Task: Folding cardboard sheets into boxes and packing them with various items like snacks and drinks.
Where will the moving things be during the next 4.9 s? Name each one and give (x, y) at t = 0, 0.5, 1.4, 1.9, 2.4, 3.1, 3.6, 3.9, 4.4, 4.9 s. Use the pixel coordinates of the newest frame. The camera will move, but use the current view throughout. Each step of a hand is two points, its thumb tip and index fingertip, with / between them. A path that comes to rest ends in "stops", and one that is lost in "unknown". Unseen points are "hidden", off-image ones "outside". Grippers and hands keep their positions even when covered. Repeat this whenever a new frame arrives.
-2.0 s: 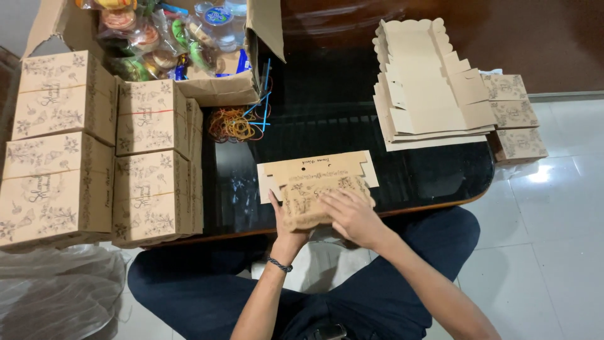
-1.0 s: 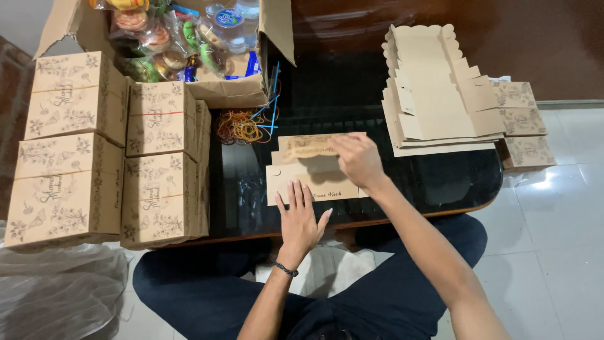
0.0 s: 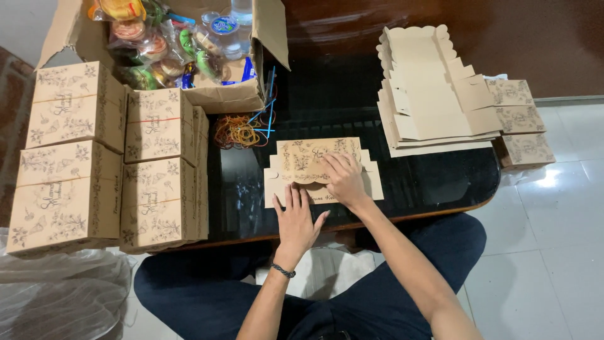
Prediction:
printed cardboard box blank with scalloped lid: (322, 173) (323, 171) (322, 171) (320, 169) (319, 168) (317, 176) (317, 171) (315, 153) (316, 155) (316, 163)
left hand: (329, 212)/(303, 191) (295, 183)/(294, 179) (301, 205)/(296, 186) (304, 207)/(300, 193) (304, 201)/(297, 185) (298, 216)/(291, 185) (306, 177)/(297, 141) (316, 151)/(310, 123) (323, 164)/(319, 154) (344, 207)/(337, 188)
right hand: (332, 177)/(321, 160) (338, 173)/(322, 154) (303, 193)/(316, 160) (265, 175)/(271, 152) (297, 159)/(304, 133) (359, 164)/(375, 144) (359, 181)/(376, 164) (361, 183)/(373, 165) (363, 186)/(373, 171) (363, 194)/(365, 191)

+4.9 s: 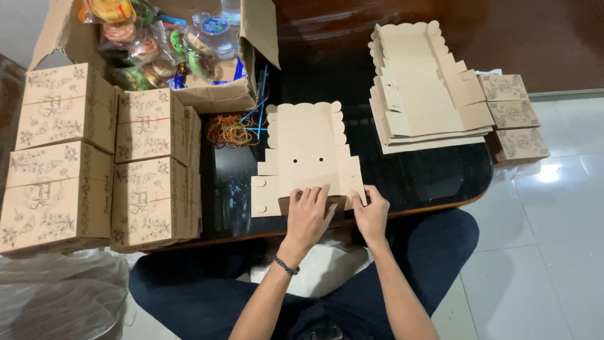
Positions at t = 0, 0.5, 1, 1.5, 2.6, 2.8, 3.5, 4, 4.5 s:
printed cardboard box blank with scalloped lid: (307, 162) (306, 165) (302, 162) (297, 158) stops
left hand: (334, 206)/(328, 187) (327, 217)/(315, 203) (343, 204)/(328, 205) (335, 198)/(328, 190) (332, 193)/(328, 177) (332, 193)/(329, 178) (333, 195)/(331, 180) (329, 201)/(334, 200) (332, 201)/(331, 204)
right hand: (354, 192)/(356, 189) (354, 196)/(356, 196) (349, 200)/(349, 204) (342, 197)/(340, 204) (343, 195)/(339, 204) (343, 195)/(339, 204) (342, 194)/(337, 203) (340, 195)/(344, 210) (341, 199)/(335, 202)

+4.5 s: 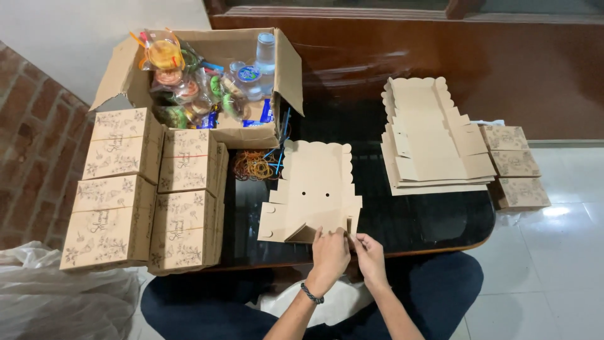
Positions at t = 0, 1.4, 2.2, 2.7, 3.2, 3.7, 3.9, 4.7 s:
printed cardboard box blank with scalloped lid: (314, 195) (318, 192) (322, 193) (326, 189) (326, 183) stops
left hand: (344, 237)/(343, 240) (332, 250)/(336, 237) (287, 236)/(291, 243) (302, 226)/(304, 233) (305, 218)/(309, 224) (302, 219)/(305, 225) (301, 220)/(305, 226) (300, 225)/(304, 225)
right hand: (352, 236)/(347, 238) (359, 226)/(367, 226) (305, 240)/(306, 243) (304, 231)/(302, 230) (307, 223)/(306, 222) (303, 225)/(302, 222) (304, 226)/(302, 222) (308, 228)/(306, 219)

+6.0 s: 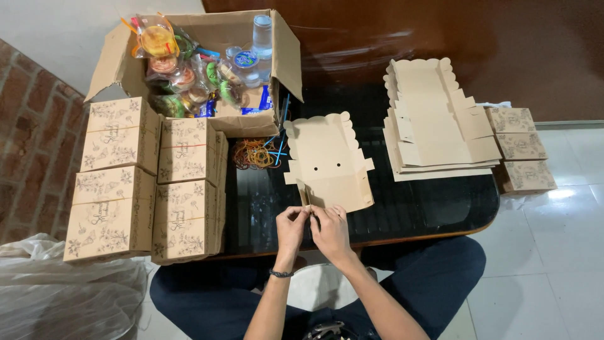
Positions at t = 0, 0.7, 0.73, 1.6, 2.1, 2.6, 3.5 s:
left hand: (310, 208)/(311, 209) (307, 207)/(308, 209) (308, 206)/(308, 209) (301, 205)/(299, 212) (297, 212)/(292, 222) (274, 189)/(280, 187) (303, 153)/(293, 153)
right hand: (311, 217)/(310, 207) (313, 208)/(310, 209) (313, 207)/(310, 208) (310, 208)/(310, 209) (340, 201)/(378, 178) (348, 207)/(377, 186) (361, 198)/(348, 176)

